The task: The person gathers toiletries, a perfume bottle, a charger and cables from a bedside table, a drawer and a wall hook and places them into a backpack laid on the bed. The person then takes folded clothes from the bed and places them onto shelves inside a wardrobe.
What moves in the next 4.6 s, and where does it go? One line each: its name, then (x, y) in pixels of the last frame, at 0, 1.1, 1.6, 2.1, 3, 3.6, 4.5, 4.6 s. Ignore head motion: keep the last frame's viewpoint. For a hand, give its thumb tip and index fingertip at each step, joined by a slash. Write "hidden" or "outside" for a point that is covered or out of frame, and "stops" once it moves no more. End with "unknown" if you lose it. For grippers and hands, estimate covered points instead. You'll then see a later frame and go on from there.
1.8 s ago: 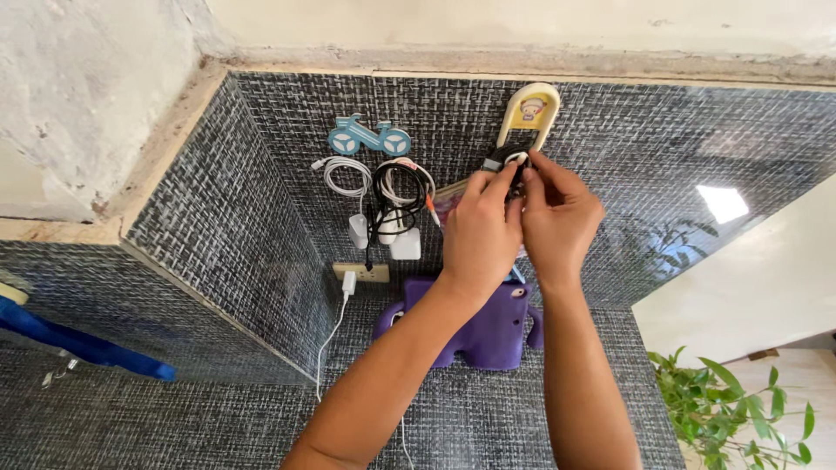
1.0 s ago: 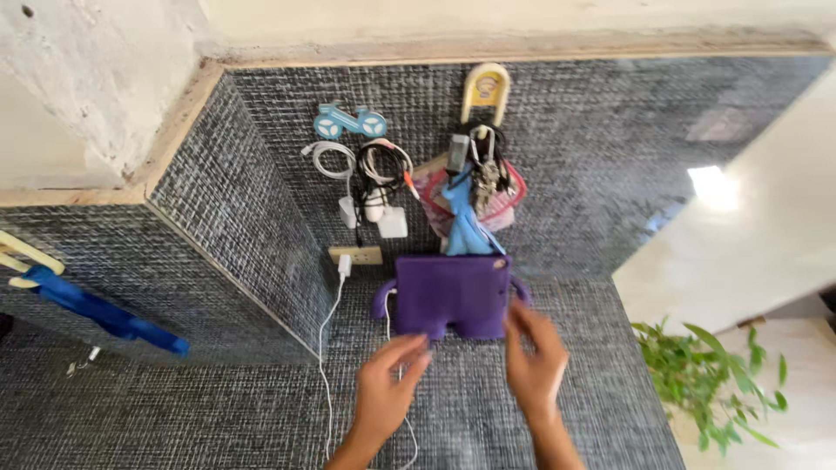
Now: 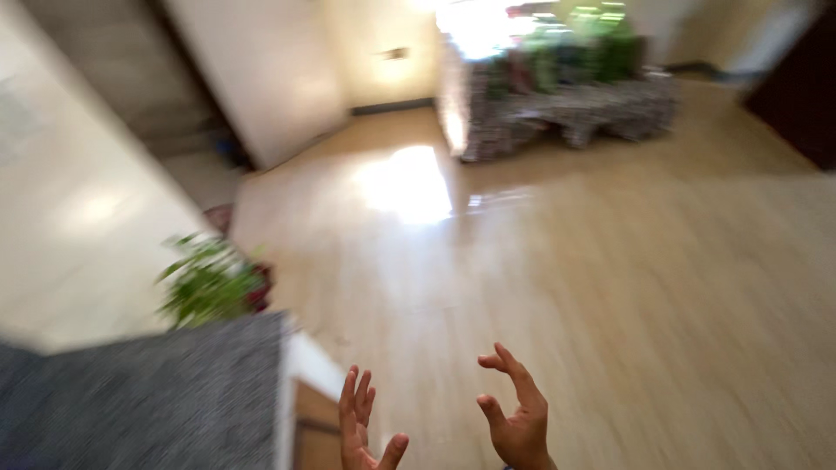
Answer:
left hand: (404, 430)/(348, 376) outside outside outside outside outside outside outside
right hand: (478, 392)/(500, 347) outside outside outside outside outside outside outside

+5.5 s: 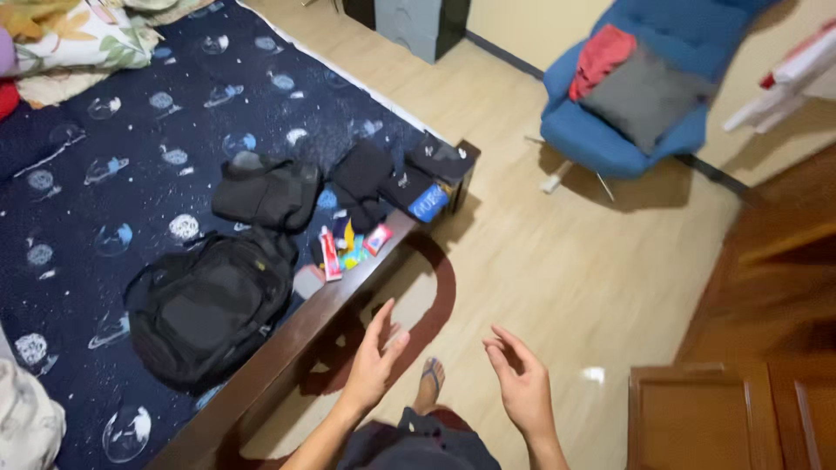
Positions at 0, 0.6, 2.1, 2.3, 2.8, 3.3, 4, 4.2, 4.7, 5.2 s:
folded navy patterned shorts: (362, 171) (362, 171) (327, 155) (328, 141) (371, 95) (519, 169) (685, 293) (713, 311) (769, 282) (768, 282)
left hand: (408, 334)/(392, 298) (394, 171)/(385, 168) (342, 149)/(343, 157) (339, 149)/(342, 157) (352, 129)/(374, 137) (487, 130)/(503, 150) (708, 236)/(741, 248) (739, 261)/(783, 272) outside outside
right hand: (491, 349)/(494, 327) (435, 161)/(428, 149) (333, 158)/(344, 165) (329, 138)/(334, 137) (386, 80)/(386, 82) (560, 138)/(557, 131) (721, 294)/(727, 287) (761, 307)/(771, 308) (822, 277)/(830, 283) (819, 287)/(826, 291)

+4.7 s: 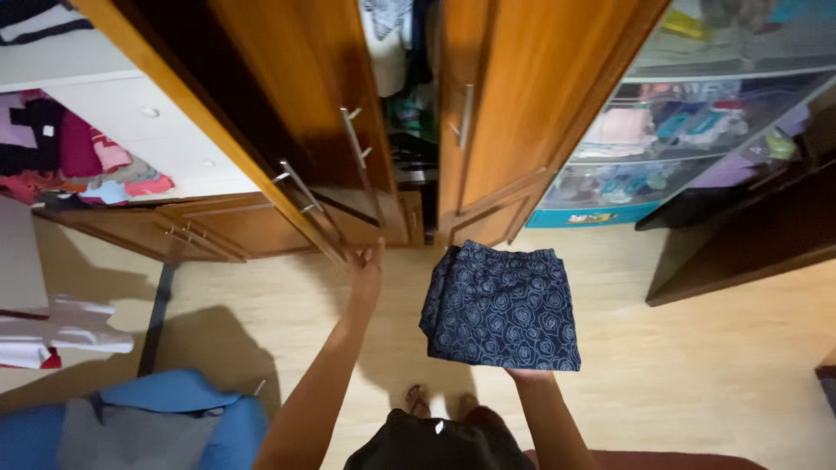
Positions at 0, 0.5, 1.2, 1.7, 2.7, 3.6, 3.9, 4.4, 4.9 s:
folded navy patterned shorts: (503, 308) (475, 295) (474, 329) (494, 318) (509, 267) (458, 235) (433, 233) (430, 198) (427, 199)
tall wooden wardrobe door (side section): (222, 137) (143, 186) (182, 223) (182, 223) hidden hidden hidden hidden hidden
tall wooden wardrobe door (left-hinged): (313, 98) (313, 98) (313, 98) (295, 118) (344, 134) (344, 134) (344, 134) hidden hidden
tall wooden wardrobe door (right-hinged): (522, 91) (522, 91) (579, 131) (671, 195) stops
small wooden wardrobe door (right-hinged): (487, 221) (487, 221) (487, 221) (498, 219) (553, 252) stops
small wooden wardrobe door (left-hinged): (372, 225) (372, 225) (372, 225) (372, 225) (359, 205) (340, 238) stops
left hand: (380, 237)/(347, 226) (378, 249)/(365, 240) (479, 247)/(480, 232) (456, 219)/(446, 210) (429, 215)/(429, 211) (410, 248)/(396, 254) (417, 229)/(409, 227) (415, 189)/(403, 185) (414, 194)/(405, 192)
right hand: (522, 295)/(499, 277) (501, 280)/(480, 265) (501, 323)/(482, 308) (523, 317)/(505, 307) (536, 261)/(518, 260) (474, 226)/(457, 231) (467, 221)/(454, 226) (443, 194)/(454, 185) (441, 195)/(451, 185)

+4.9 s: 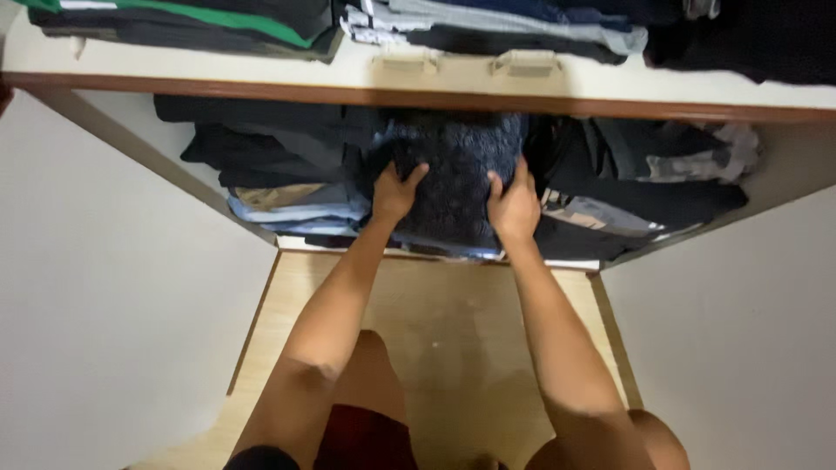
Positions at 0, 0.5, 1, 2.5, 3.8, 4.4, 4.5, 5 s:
folded navy patterned shorts: (455, 180) (455, 182) (465, 184) hidden hidden hidden hidden (464, 214)
left hand: (427, 164)/(406, 157) (424, 177)/(391, 172) (437, 180)/(401, 176) unknown
right hand: (493, 174)/(522, 153) (483, 188)/(528, 179) (495, 186)/(535, 163) unknown

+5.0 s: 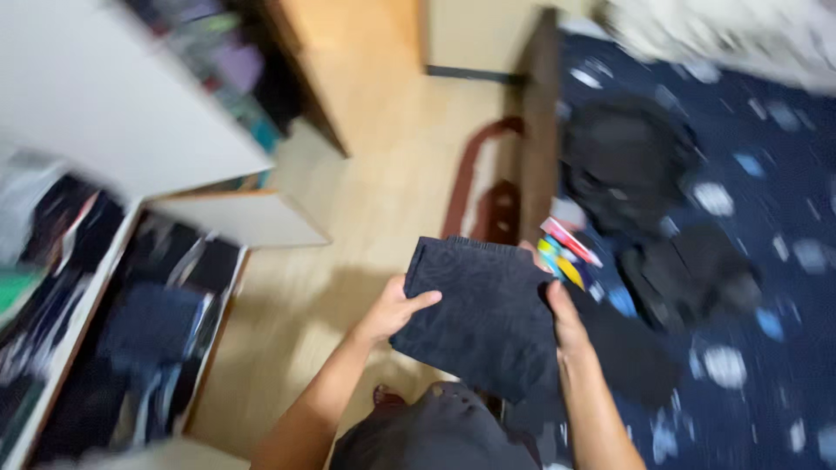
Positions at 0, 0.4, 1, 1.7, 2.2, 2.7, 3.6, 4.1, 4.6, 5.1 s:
folded plain dark navy shorts: (478, 313) (325, 376) (171, 352) (132, 327) (144, 331) (144, 331) (166, 322) (173, 330) (150, 330) (150, 330)
left hand: (437, 300)/(443, 287) (299, 379)/(306, 362) (160, 373)/(164, 374) (127, 350)/(123, 351) (145, 348)/(126, 359) (145, 339)/(119, 354) (150, 327)/(147, 329) (151, 331)/(156, 336) (135, 357)/(164, 359) (197, 312)/(228, 308)
right hand: (532, 295)/(522, 273) (364, 353)/(369, 351) (195, 323)/(198, 320) (151, 300)/(146, 294) (155, 311)/(139, 295) (151, 338)/(127, 331) (144, 324)/(137, 311) (158, 319)/(158, 305) (179, 280)/(169, 253) (285, 290)/(307, 255)

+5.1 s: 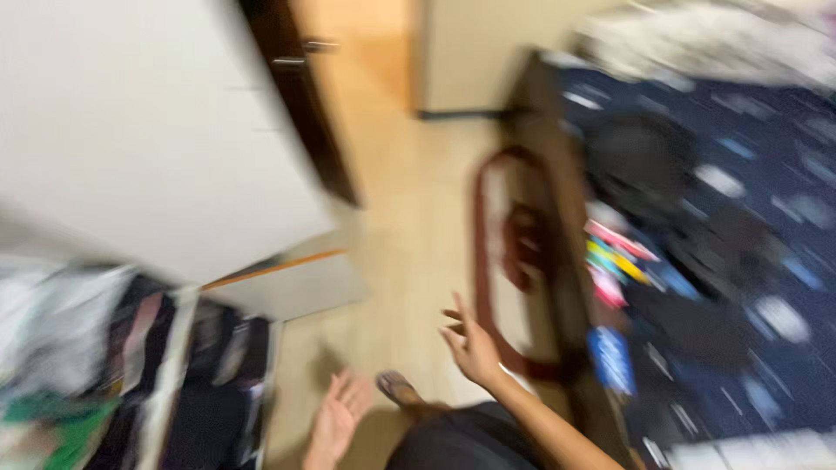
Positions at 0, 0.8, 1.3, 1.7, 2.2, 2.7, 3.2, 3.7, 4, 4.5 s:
folded black trousers: (692, 333) (692, 333) (692, 333) (701, 332) (733, 293) (496, 335) (351, 406) (301, 414) (256, 416) (224, 416)
left hand: (331, 380)/(351, 370) (620, 345)/(623, 348) (699, 307)/(681, 307) (656, 295)/(642, 299) (622, 297)/(619, 297) (426, 336)/(460, 312) (287, 440)/(310, 419) (275, 438)/(267, 456) (231, 441)/(210, 457) (192, 442)/(180, 455)
right hand: (443, 328)/(458, 288) (671, 376)/(691, 363) (702, 335)/(693, 346) (711, 327)/(699, 344) (761, 288)/(754, 288) (534, 308)/(518, 313) (344, 370)/(342, 367) (290, 388)/(284, 379) (253, 392)/(245, 382) (215, 398)/(200, 383)

